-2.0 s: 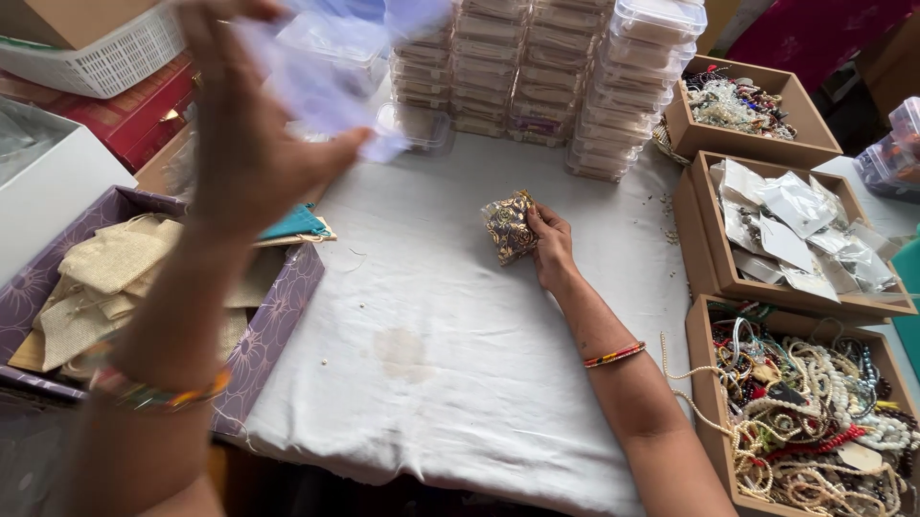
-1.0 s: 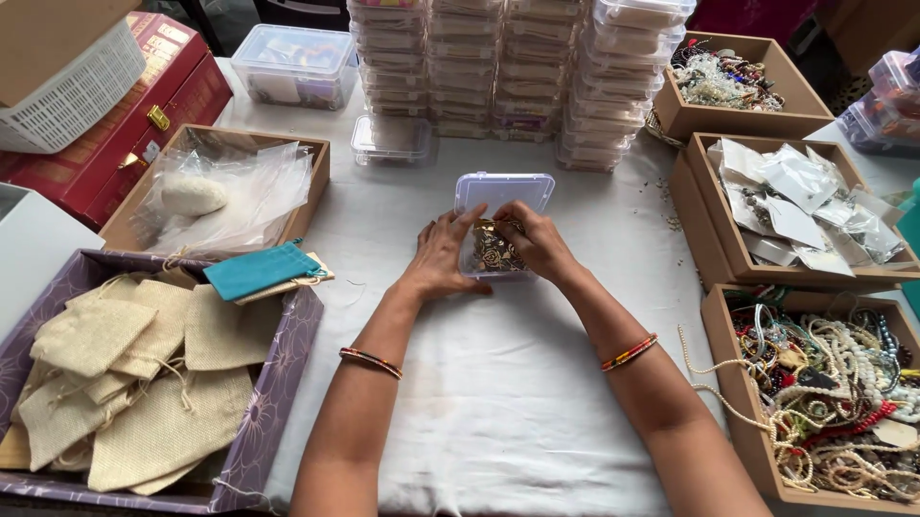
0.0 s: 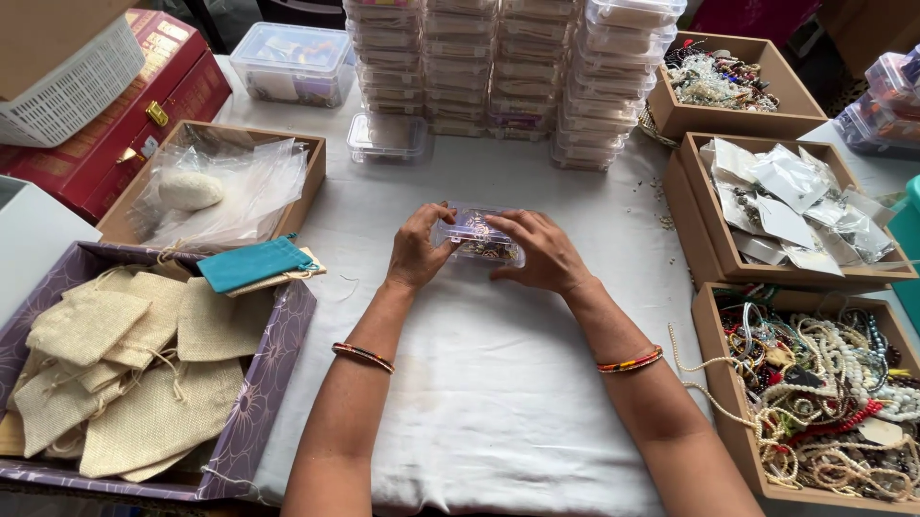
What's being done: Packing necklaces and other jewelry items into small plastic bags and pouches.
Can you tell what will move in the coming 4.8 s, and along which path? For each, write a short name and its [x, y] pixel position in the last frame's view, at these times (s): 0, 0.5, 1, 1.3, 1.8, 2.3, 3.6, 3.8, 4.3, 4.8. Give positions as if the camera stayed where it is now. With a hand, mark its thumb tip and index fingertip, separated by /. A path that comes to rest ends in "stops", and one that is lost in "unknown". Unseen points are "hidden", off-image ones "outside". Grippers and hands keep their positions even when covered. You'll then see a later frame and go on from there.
small clear plastic box with hinged lid: [482, 237] [500, 223] [497, 215] [496, 217] [497, 217] [496, 219] [497, 217] [495, 219] [468, 192] [379, 113]
packet of gold jewelry: [483, 241] [504, 224] [500, 215] [499, 216] [500, 216] [497, 217] [500, 215] [498, 218] [467, 192] [378, 110]
left hand: [471, 248]/[452, 218] [488, 245]/[483, 201] [494, 231]/[486, 197] [492, 231]/[490, 194] [488, 225]/[488, 187] [486, 225]/[490, 191] [485, 226]/[479, 185] [488, 227]/[473, 181] [465, 205]/[438, 167] [384, 173]/[374, 170]
right hand: [488, 272]/[490, 215] [507, 249]/[521, 193] [509, 236]/[518, 187] [511, 231]/[527, 173] [512, 231]/[530, 175] [512, 229]/[511, 196] [519, 227]/[530, 186] [512, 235]/[543, 175] [492, 210]/[494, 178] [405, 133]/[396, 113]

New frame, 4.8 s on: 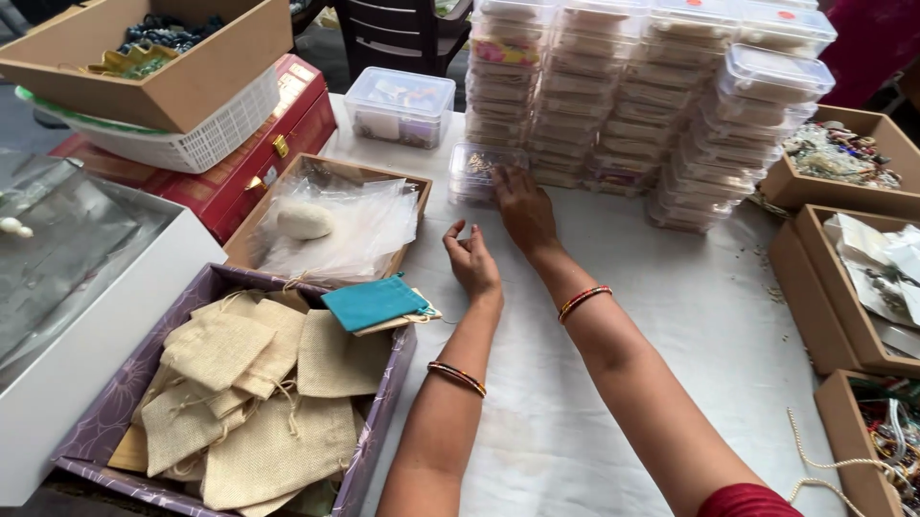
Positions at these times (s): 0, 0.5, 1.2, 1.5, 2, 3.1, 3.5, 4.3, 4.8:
white bead necklace: hidden hidden hidden hidden outside [592, 317] [589, 307] [583, 288] [600, 294]
left hand: [475, 227]/[464, 222] [488, 227]/[479, 222] [474, 245]/[468, 241] [486, 246]/[484, 243] [493, 253]/[492, 248] [470, 234]/[471, 239] [575, 300]/[577, 281] [528, 265]/[529, 246] [595, 328]/[592, 282]
right hand: [501, 189]/[496, 169] [512, 213]/[514, 175] outside outside outside [718, 243]/[739, 220] [602, 283]/[607, 254] [631, 286]/[638, 282] [597, 292]/[613, 257]

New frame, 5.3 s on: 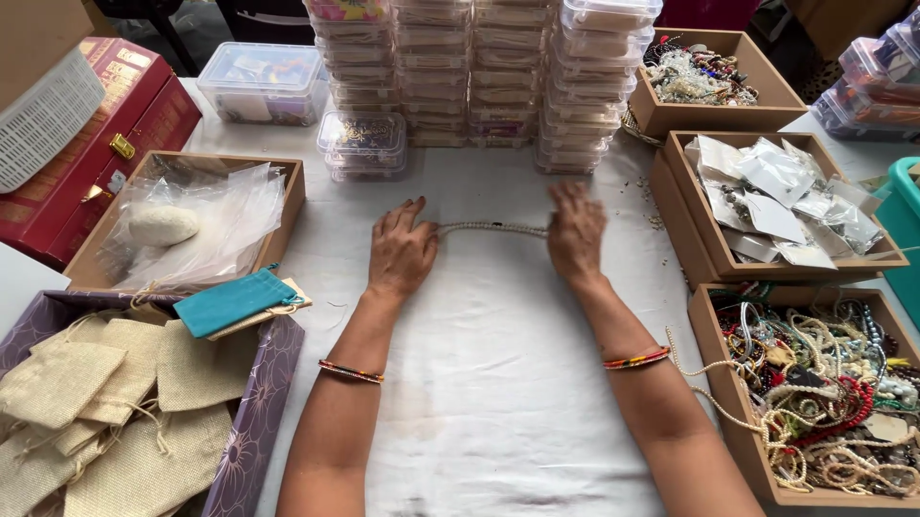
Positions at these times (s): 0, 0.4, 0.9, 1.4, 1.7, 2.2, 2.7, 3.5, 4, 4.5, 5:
white bead necklace: [489, 227] [478, 244] [484, 244] [501, 223] [491, 240] [495, 245] [479, 247] [478, 246] [478, 237] [475, 245] [474, 233]
left hand: [438, 239]/[434, 232] [460, 250]/[446, 255] [469, 260]/[458, 239] [437, 229]/[442, 219] [452, 232]/[455, 224] [487, 240]/[478, 249] [471, 235]/[478, 226] [465, 228]/[473, 221] [467, 233]/[492, 239] [478, 256]/[471, 250] [462, 235]/[478, 212]
right hand: [563, 218]/[559, 184] [506, 242]/[514, 244] [525, 251]/[526, 243] [570, 198]/[575, 194] [534, 225]/[536, 204] [506, 229]/[513, 223] [480, 262]/[483, 258] [477, 264]/[477, 249] [488, 245]/[498, 237] [484, 250]/[492, 241] [486, 251]/[488, 236]

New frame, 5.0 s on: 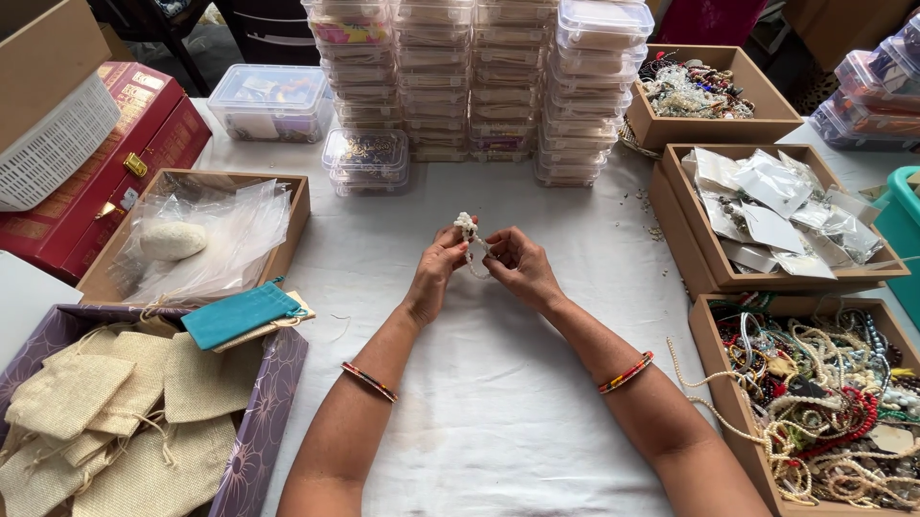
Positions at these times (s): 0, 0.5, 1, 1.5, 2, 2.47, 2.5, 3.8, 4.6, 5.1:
white bead necklace: [473, 241] [475, 256] [479, 262] [477, 264] [473, 262] [475, 263] [474, 264] [476, 244] [474, 238] [475, 250]
left hand: [461, 243]/[477, 221] [485, 271]/[480, 263] [473, 275]/[481, 269] [487, 277]/[485, 267] [492, 279]/[484, 266] [491, 275]/[483, 266] [491, 275]/[483, 266] [472, 251]/[488, 235] [473, 238]/[473, 225] [481, 243]/[477, 243]
right hand: [486, 260]/[488, 244] [489, 256]/[494, 254] [479, 270]/[480, 254] [480, 273]/[478, 260] [478, 271]/[482, 260] [476, 271]/[481, 264] [477, 271]/[481, 264] [483, 248]/[485, 240] [478, 256]/[479, 226] [484, 254]/[476, 220]

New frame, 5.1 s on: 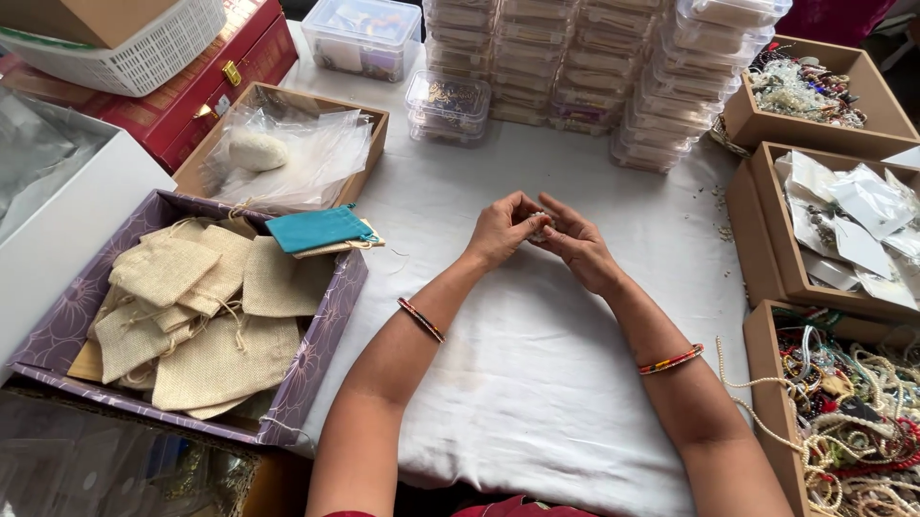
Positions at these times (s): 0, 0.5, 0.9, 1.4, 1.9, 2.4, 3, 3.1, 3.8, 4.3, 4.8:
white bead necklace: [538, 223] [543, 226] [537, 231] [584, 205] [571, 222] [591, 216] [530, 244] [537, 240] [554, 246] [579, 216] [581, 239]
small clear plastic bag: hidden hidden hidden [509, 170] [519, 197] [543, 190] [542, 212] [551, 218] [551, 226] [572, 183] [572, 194]
left hand: [546, 216]/[541, 215] [497, 166]/[490, 159] [304, 131]/[298, 127] [506, 178]/[509, 187] [536, 229]/[546, 199] [514, 227]/[526, 221] [524, 229]/[525, 225] [523, 224]/[530, 221] [537, 205]/[540, 205] [540, 209]/[508, 160] [552, 230]/[567, 222]
right hand: [547, 227]/[545, 192] [544, 221]/[537, 207] [540, 225]/[533, 212] [581, 203]/[582, 188] [581, 214]/[578, 196] [590, 212]/[590, 199] [537, 249]/[530, 234] [539, 245]/[532, 228] [546, 246]/[546, 225] [595, 200]/[602, 206] [628, 194]/[624, 174]

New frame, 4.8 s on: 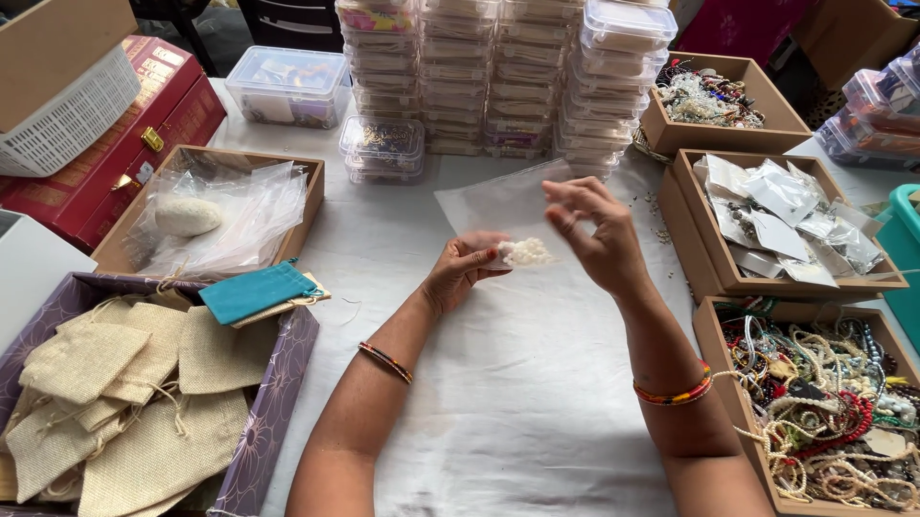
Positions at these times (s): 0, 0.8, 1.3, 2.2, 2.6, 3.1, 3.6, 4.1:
white bead necklace: [523, 253] [472, 254] [471, 258] [467, 251] [481, 236] [474, 237] [506, 252] [509, 261]
small clear plastic bag: [506, 213] [510, 217] [507, 233] [497, 240] [507, 221] [518, 216] [537, 232] [531, 232]
left hand: [494, 249]/[508, 239] [475, 234]/[478, 230] [475, 242]/[477, 228] [451, 235]/[463, 223] [473, 247]/[467, 210] [481, 239]/[478, 229] [501, 258]/[493, 222] [502, 260]/[497, 261]
right hand: [554, 206]/[549, 188] [553, 207]/[585, 161] [537, 231]/[535, 220] [548, 231]/[538, 225] [551, 223]/[554, 221] [561, 214]/[567, 214] [530, 236]/[521, 234] [537, 228]/[523, 231]

